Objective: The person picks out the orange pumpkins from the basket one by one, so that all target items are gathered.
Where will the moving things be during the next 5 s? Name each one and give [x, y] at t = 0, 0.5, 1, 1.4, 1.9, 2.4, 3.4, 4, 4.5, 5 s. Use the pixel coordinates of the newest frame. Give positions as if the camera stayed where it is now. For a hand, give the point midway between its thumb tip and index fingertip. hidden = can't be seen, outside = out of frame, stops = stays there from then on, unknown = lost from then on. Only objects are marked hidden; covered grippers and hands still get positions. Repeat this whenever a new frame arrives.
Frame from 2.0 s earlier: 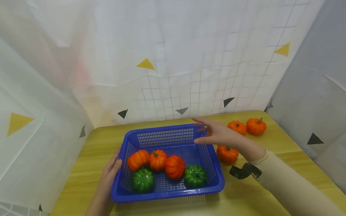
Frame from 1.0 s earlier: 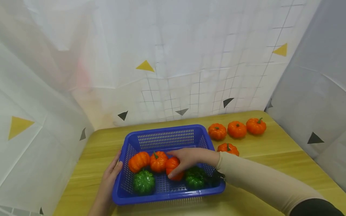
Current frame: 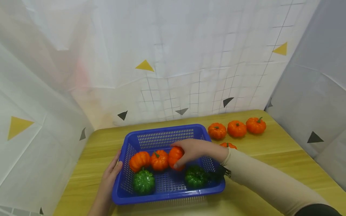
small orange pumpkin: [177, 158] [177, 154] [176, 152] [175, 150] [180, 144] [197, 138] [244, 139] [250, 144] [251, 148] [248, 149]
right hand: [176, 156] [177, 153] [179, 152] [178, 151] [183, 143] [200, 137] [247, 138] [257, 144] [257, 147] [260, 147]

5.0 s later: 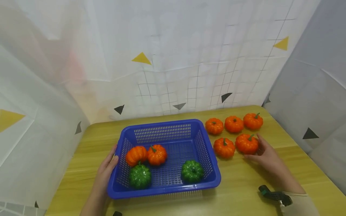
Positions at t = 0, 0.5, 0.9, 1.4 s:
right hand: [256, 143] [255, 127] [226, 111] [194, 115]

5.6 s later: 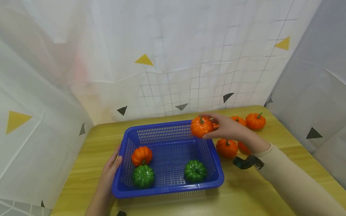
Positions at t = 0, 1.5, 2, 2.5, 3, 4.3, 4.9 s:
small orange pumpkin: [202, 127] [272, 134] [274, 140] stops
right hand: [205, 125] [278, 131] [281, 138] [282, 138] [287, 130] [172, 127] [152, 149]

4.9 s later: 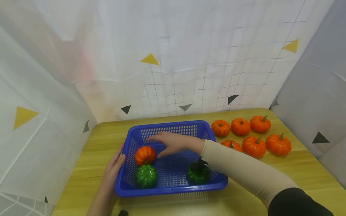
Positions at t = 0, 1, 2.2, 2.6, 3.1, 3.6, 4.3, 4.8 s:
small orange pumpkin: [145, 156] [145, 156] [152, 145] [168, 135] [199, 128] [229, 137] [245, 165] [245, 174]
right hand: [155, 149] [152, 156] [156, 144] [173, 134] [205, 128] [238, 136] [253, 165] [254, 174]

